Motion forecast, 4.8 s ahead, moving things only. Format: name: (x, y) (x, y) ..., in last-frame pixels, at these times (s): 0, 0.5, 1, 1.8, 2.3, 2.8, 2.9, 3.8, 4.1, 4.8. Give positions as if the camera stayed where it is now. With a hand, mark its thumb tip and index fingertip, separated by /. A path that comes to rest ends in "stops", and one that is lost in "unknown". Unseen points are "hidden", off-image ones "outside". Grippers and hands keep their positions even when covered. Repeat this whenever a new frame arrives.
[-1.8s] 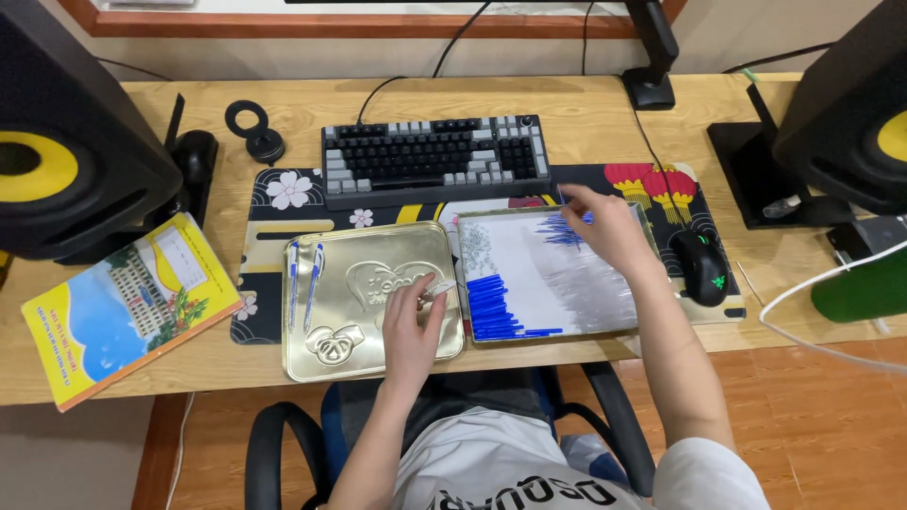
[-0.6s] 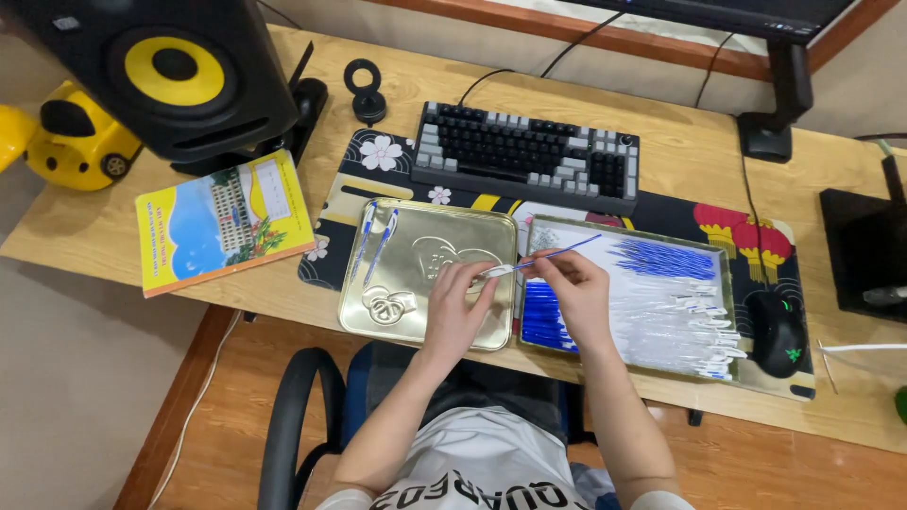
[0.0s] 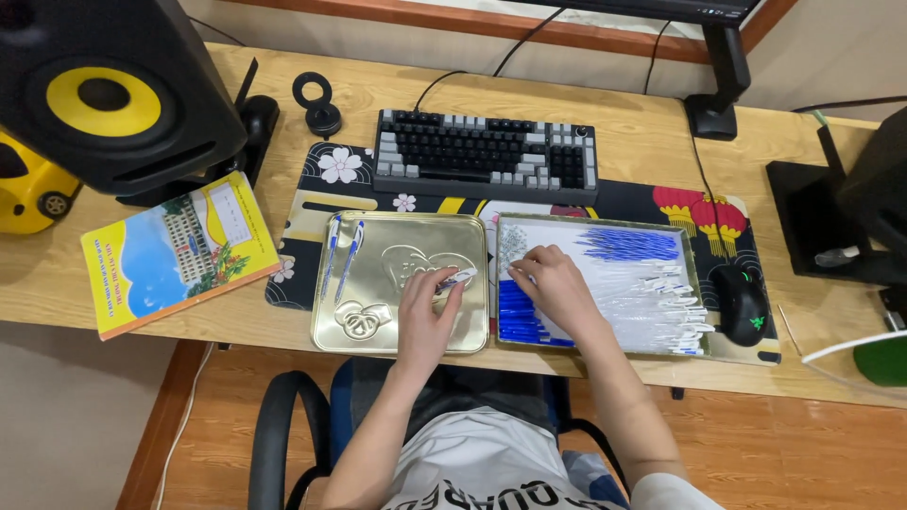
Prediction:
clear pen barrel with white clip: (455, 280) (457, 265) (458, 264) (457, 267) (475, 284) (470, 284) (470, 284) (475, 287) stops
blue pen plunger: hidden hidden hidden (534, 284) (505, 276) hidden hidden hidden hidden hidden
left hand: (459, 286)/(456, 268) (445, 281)/(455, 255) (446, 281)/(455, 256) (449, 284)/(458, 258) (478, 295)/(478, 272) (467, 290)/(473, 279) (467, 291)/(473, 281) (470, 295)/(477, 285) stops
right hand: (514, 272)/(514, 267) (526, 287)/(522, 278) (526, 286)/(523, 274) (526, 292)/(520, 283) (497, 282)/(494, 273) (498, 288)/(491, 280) (499, 287)/(490, 279) (503, 288)/(495, 282) stops

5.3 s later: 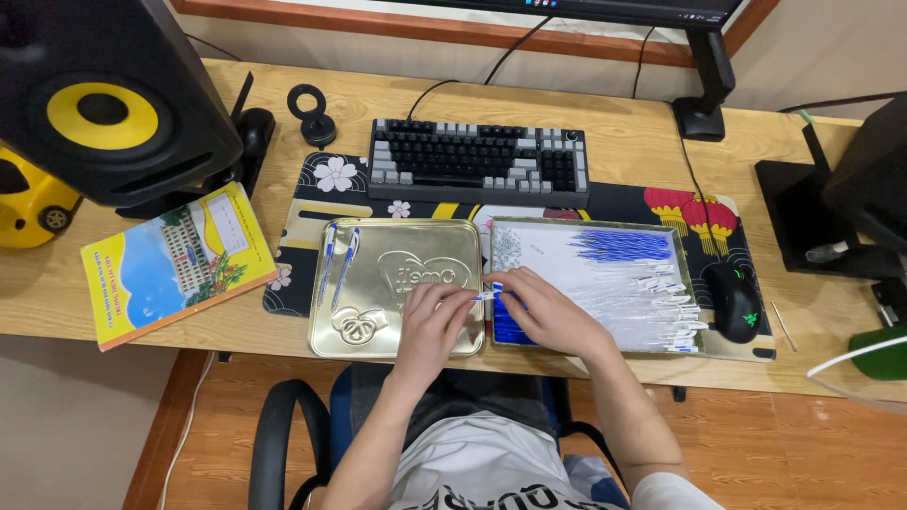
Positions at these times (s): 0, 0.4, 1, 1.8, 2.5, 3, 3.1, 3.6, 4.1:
clear pen barrel with white clip: (478, 297) (487, 306) (483, 303) (469, 328) (437, 328) (467, 336) (463, 338) (354, 249) (346, 277)
left hand: (469, 302)/(476, 294) (480, 311)/(488, 303) (474, 307)/(478, 292) (460, 319)/(451, 307) (430, 320)/(419, 311) (461, 325)/(449, 310) (461, 325)/(453, 313) (363, 257)/(347, 248) (417, 290)/(409, 273)
right hand: (502, 294)/(481, 278) (492, 316)/(473, 289) (509, 292)/(509, 253) (503, 343)/(492, 306) (465, 339)/(460, 289) (487, 334)/(493, 285) (486, 332)/(489, 285) (518, 319)/(512, 283) (591, 263)/(589, 258)

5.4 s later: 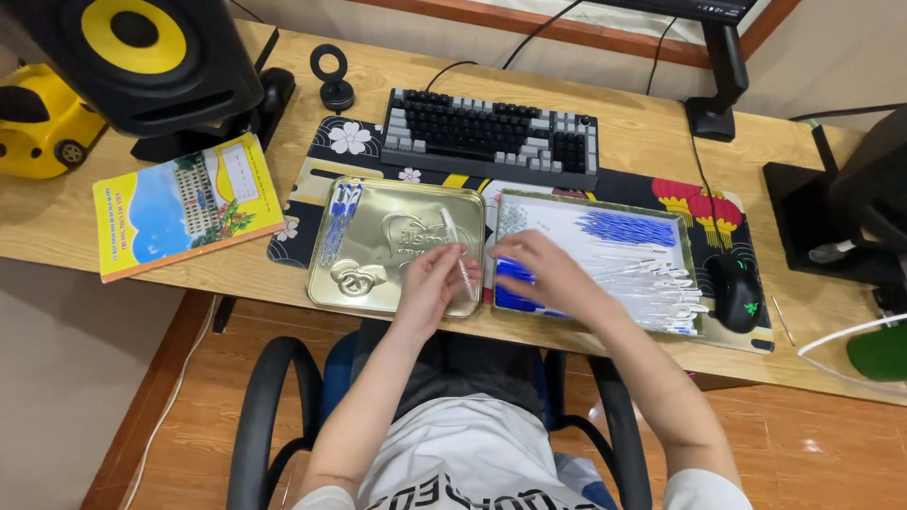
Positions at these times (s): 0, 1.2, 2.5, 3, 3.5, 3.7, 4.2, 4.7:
clear pen barrel with white clip: (458, 251) (484, 278) (485, 276) (467, 265) (469, 261) (434, 253) (450, 262) (463, 270)
thin blue ink refill: hidden hidden hidden hidden hidden (611, 189) (562, 249) (539, 239)
left hand: (458, 249)/(468, 250) (482, 284)/(485, 268) (477, 286)/(478, 267) (453, 279)/(452, 269) (450, 275)/(450, 264) (424, 269)/(425, 258) (435, 280)/(435, 270) (444, 286)/(444, 274)
right hand: (496, 275)/(488, 256) (517, 271)/(521, 262) (507, 272)/(511, 259) (611, 234)/(620, 235) (635, 231)/(634, 230) (626, 229)/(618, 209) (585, 237)/(578, 234) (565, 230)/(557, 225)

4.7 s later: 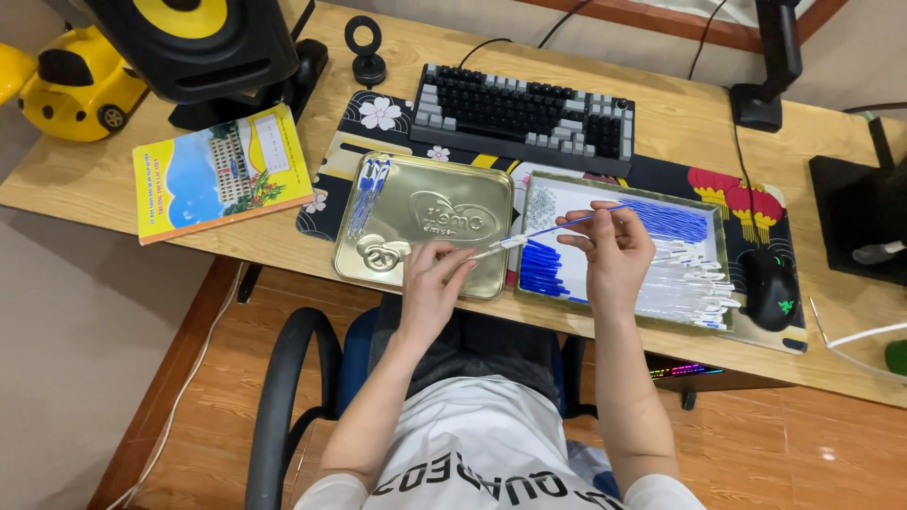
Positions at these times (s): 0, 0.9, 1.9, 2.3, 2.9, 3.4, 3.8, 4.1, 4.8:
clear pen barrel with white clip: (493, 249) (494, 246) (495, 246) (497, 249) (501, 250) (513, 253) (512, 264) (530, 256) (546, 258)
blue pen plunger: hidden hidden (562, 223) (560, 233) (550, 237) hidden hidden hidden hidden
left hand: (473, 264)/(474, 252) (474, 262)/(476, 251) (474, 262)/(475, 251) (479, 265)/(479, 253) (477, 264)/(478, 254) (483, 265)/(487, 255) (501, 272)/(505, 261) (488, 271)/(509, 251) (492, 291)/(523, 253)
right hand: (602, 212)/(594, 207) (548, 242)/(548, 237) (556, 232)/(555, 217) (558, 234)/(563, 222) (545, 241)/(548, 228) (560, 238)/(574, 194) (518, 258)/(550, 196) (519, 261)/(557, 201) (498, 314)/(497, 330)

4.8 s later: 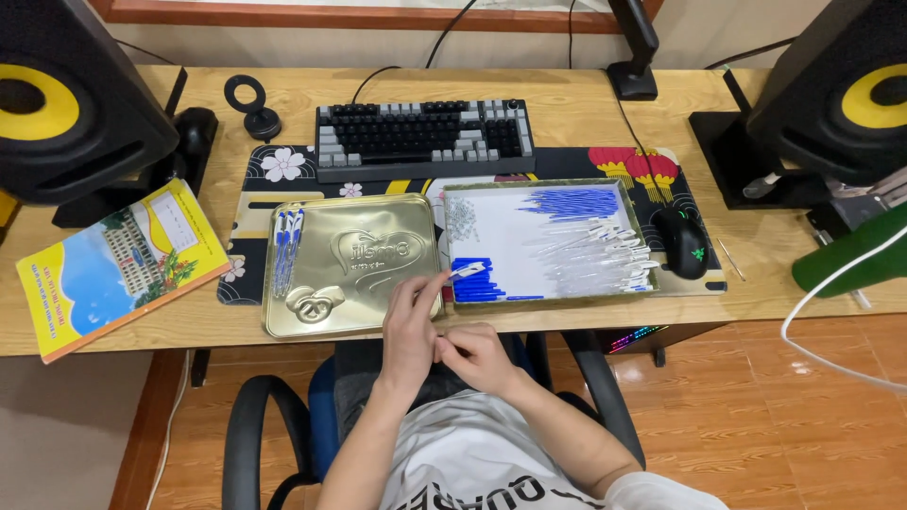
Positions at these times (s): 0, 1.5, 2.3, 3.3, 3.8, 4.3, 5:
clear pen barrel with white clip: (462, 273) (432, 262) (457, 267) (301, 237) (307, 247) stops
left hand: (426, 316)/(444, 272) (399, 302)/(416, 269) (419, 306)/(443, 269) (332, 261)/(327, 259) (377, 280)/(376, 278) (392, 279)/(392, 275) (397, 267)/(407, 265)

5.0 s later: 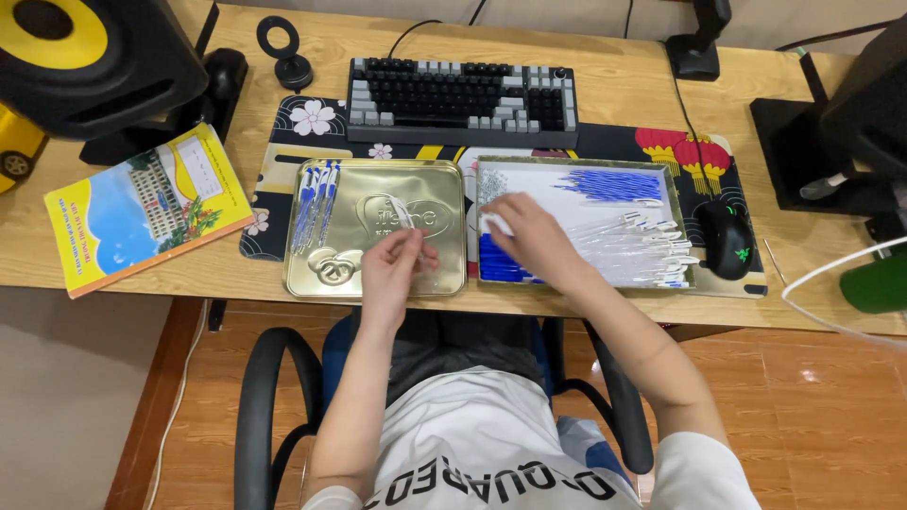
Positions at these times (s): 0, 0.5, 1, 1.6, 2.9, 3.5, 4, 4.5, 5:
clear pen barrel with white clip: (407, 227) (425, 242) (439, 233) (431, 238) (462, 239) (455, 241) (458, 241) (455, 239) (448, 248)
thin blue ink refill: hidden hidden hidden hidden hidden hidden hidden (603, 179) (560, 209)
left hand: (420, 233)/(431, 231) (433, 245)/(434, 238) (442, 246)/(441, 235) (433, 247)/(431, 236) (462, 250)/(458, 234) stops
right hand: (489, 227)/(483, 212) (511, 210)/(505, 196) (517, 199)/(510, 193) (516, 221)/(507, 215) (491, 229)/(487, 219) (505, 227)/(495, 206) (610, 196)/(609, 187) (609, 186)/(606, 174) (548, 208)/(540, 198)

